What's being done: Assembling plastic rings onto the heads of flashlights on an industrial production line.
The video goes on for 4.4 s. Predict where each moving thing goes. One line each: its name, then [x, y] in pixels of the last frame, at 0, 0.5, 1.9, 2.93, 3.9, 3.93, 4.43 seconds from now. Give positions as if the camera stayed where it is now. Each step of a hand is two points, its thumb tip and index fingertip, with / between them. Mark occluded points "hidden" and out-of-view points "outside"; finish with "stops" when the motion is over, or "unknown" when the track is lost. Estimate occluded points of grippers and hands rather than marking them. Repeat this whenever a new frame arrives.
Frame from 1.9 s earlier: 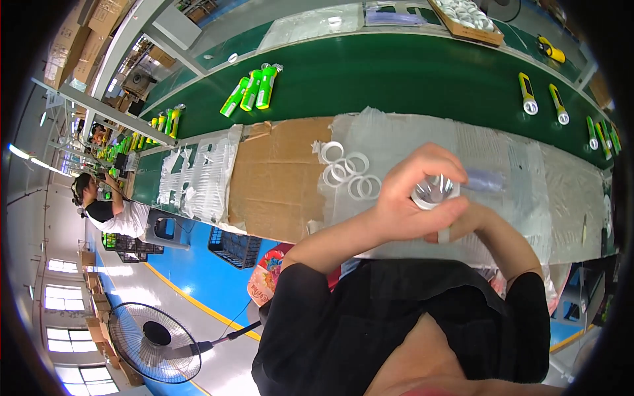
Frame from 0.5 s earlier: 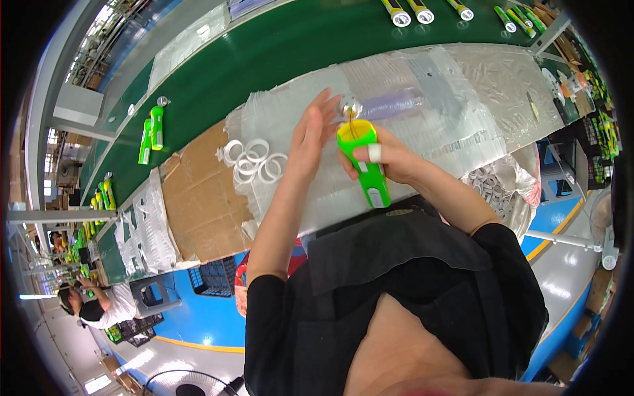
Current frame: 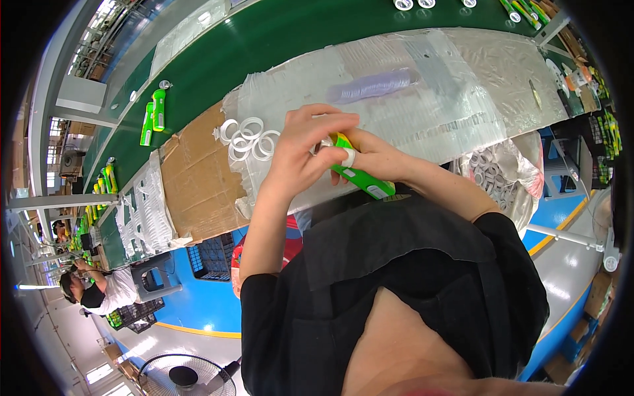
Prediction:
green and yellow flashlight: [361, 172] [370, 151] [354, 156] [339, 107] [355, 106] [355, 106] [364, 109]
white plastic ring: [269, 143] [269, 143] [269, 143] hidden [334, 83] [335, 83] [366, 83]
left hand: [343, 143]/[348, 117] [348, 112]/[342, 77] [339, 139]/[348, 112] [308, 130]/[285, 104] [343, 108]/[333, 90] [343, 108]/[334, 90] [378, 110]/[355, 85]
right hand: [329, 148]/[319, 147] [357, 111]/[338, 112] [342, 136]/[325, 130] [340, 102]/[331, 80] [345, 85]/[335, 60] [346, 89]/[335, 62] [382, 96]/[368, 73]

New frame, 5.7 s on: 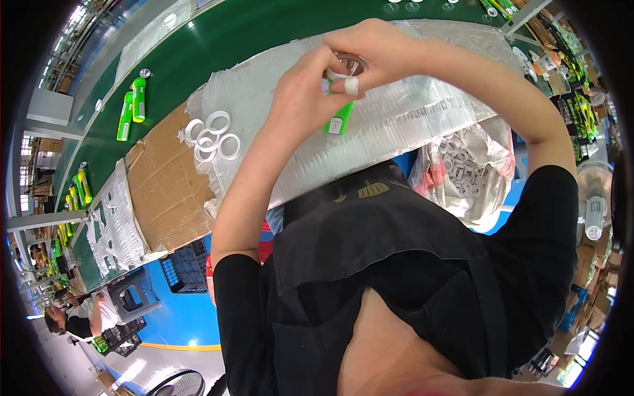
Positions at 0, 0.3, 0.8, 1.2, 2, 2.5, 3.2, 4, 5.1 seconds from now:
green and yellow flashlight: [341, 104] [340, 103] [339, 103] [339, 100] [346, 111] [295, 4] outside stops
green and yellow flashlight: [139, 99] [139, 99] [139, 99] [139, 99] [139, 99] [139, 99] [279, 57] [337, 161] [342, 144]
white plastic ring: [345, 69] [335, 61] [331, 66] [338, 62] [360, 57] outside outside stops
left hand: [357, 91]/[334, 68] [352, 89]/[330, 67] [352, 83]/[328, 65] [353, 86]/[326, 67] [357, 154]/[370, 110] [196, 57]/[167, 50] [276, 80]/[277, 74] [319, 135]/[329, 114] [315, 122]/[324, 96]
right hand: [343, 81]/[348, 58] [332, 70]/[344, 50] [333, 70]/[343, 51] [340, 70]/[369, 49] [369, 78]/[346, 43] outside [290, 11]/[272, 29] [307, 136]/[295, 126] [318, 118]/[306, 114]

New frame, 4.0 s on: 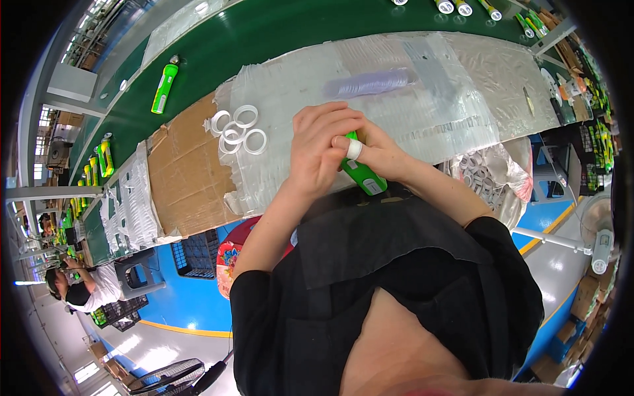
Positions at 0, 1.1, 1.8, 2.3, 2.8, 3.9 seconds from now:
green and yellow flashlight: [360, 168] [367, 153] [346, 101] [342, 110] [346, 111] [360, 106]
white plastic ring: [255, 141] [255, 141] [256, 141] [309, 82] [325, 86] [360, 74]
left hand: [346, 143]/[357, 122] [342, 129]/[354, 103] [272, 140]/[262, 126] [325, 108]/[314, 88] [337, 112]/[330, 85] [370, 93]/[360, 69]
right hand: [333, 142]/[322, 130] [346, 125]/[334, 119] [330, 85]/[320, 71] [319, 98]/[314, 79] [340, 90]/[328, 57] [359, 96]/[365, 67]

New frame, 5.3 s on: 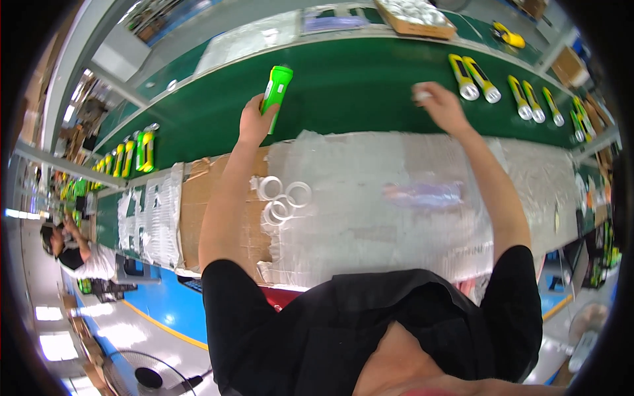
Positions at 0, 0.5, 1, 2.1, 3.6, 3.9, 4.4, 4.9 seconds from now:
green and yellow flashlight: [274, 96] [419, 252] [404, 286] [418, 281] [417, 240] [421, 242] [434, 262] [431, 254]
white plastic ring: [297, 194] [297, 194] [297, 194] [297, 194] [423, 228] [422, 223] [439, 225] [440, 215]
left hand: [276, 104]/[265, 93] [362, 174]/[381, 168] [406, 263]/[412, 242] [398, 240]/[411, 217] [402, 212]/[400, 195] [401, 219]/[410, 199] [420, 225]/[428, 202] [432, 213]/[430, 191]
right hand: [418, 94]/[415, 87] [435, 218]/[396, 202] [389, 254]/[375, 240] [407, 241]/[394, 225] [396, 202]/[396, 180] [404, 202]/[398, 174] [438, 214]/[437, 189] [428, 201]/[449, 178]

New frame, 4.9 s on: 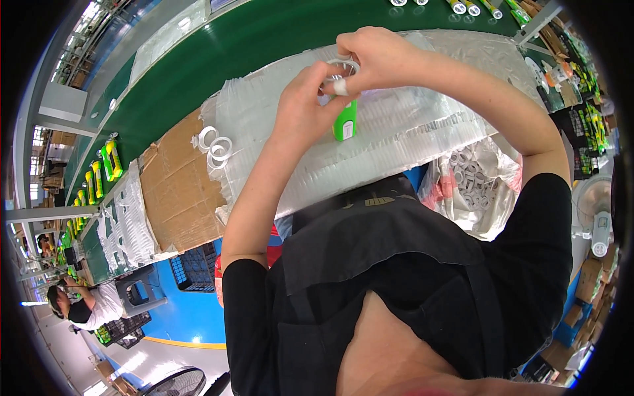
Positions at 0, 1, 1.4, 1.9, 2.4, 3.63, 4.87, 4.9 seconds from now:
green and yellow flashlight: [344, 109] [344, 98] [323, 66] outside outside stops
green and yellow flashlight: [114, 158] [114, 158] [114, 158] [119, 150] [166, 73] [350, 152] [319, 152] [317, 152]
white plastic ring: [340, 74] [356, 56] [310, 46] outside outside stops
left hand: [353, 95]/[339, 74] [349, 106]/[322, 52] [311, 87]/[302, 77] [138, 150]/[122, 144] [181, 102]/[180, 91] [328, 118]/[326, 90] [301, 129]/[312, 108] [300, 128]/[311, 107]
right hand: [341, 84]/[356, 58] [353, 55]/[352, 46] [307, 29]/[303, 34] outside [275, 41]/[267, 43] [334, 122]/[322, 114] [308, 122]/[296, 123] [306, 121]/[295, 123]

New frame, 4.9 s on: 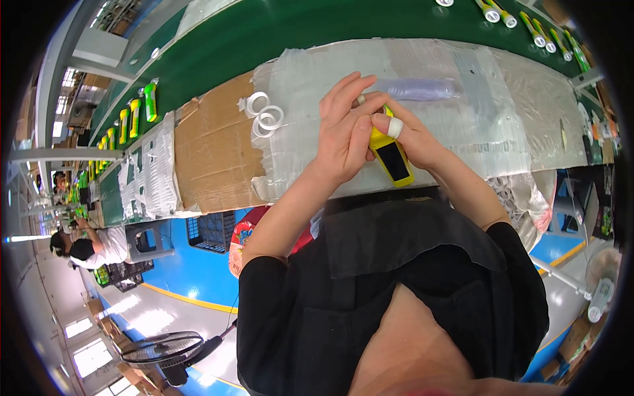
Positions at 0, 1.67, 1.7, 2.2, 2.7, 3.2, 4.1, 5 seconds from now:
green and yellow flashlight: [388, 151] [418, 109] [418, 109] [423, 112] [423, 116] [416, 112] [414, 143] [328, 26]
white plastic ring: [270, 117] [418, 77] [418, 78] [435, 83] [437, 81] [426, 75] [461, 95] [354, 9]
left hand: [365, 117]/[378, 98] [418, 110]/[409, 77] [421, 111]/[410, 78] [435, 111]/[426, 84] [440, 104]/[425, 77] [432, 101]/[419, 75] [422, 163]/[438, 145] [324, 44]/[304, 14]
right hand: [372, 112]/[358, 110] [430, 89]/[421, 60] [432, 91]/[422, 63] [442, 99]/[442, 75] [427, 92]/[439, 63] [435, 77]/[450, 64] [453, 97]/[426, 70] outside

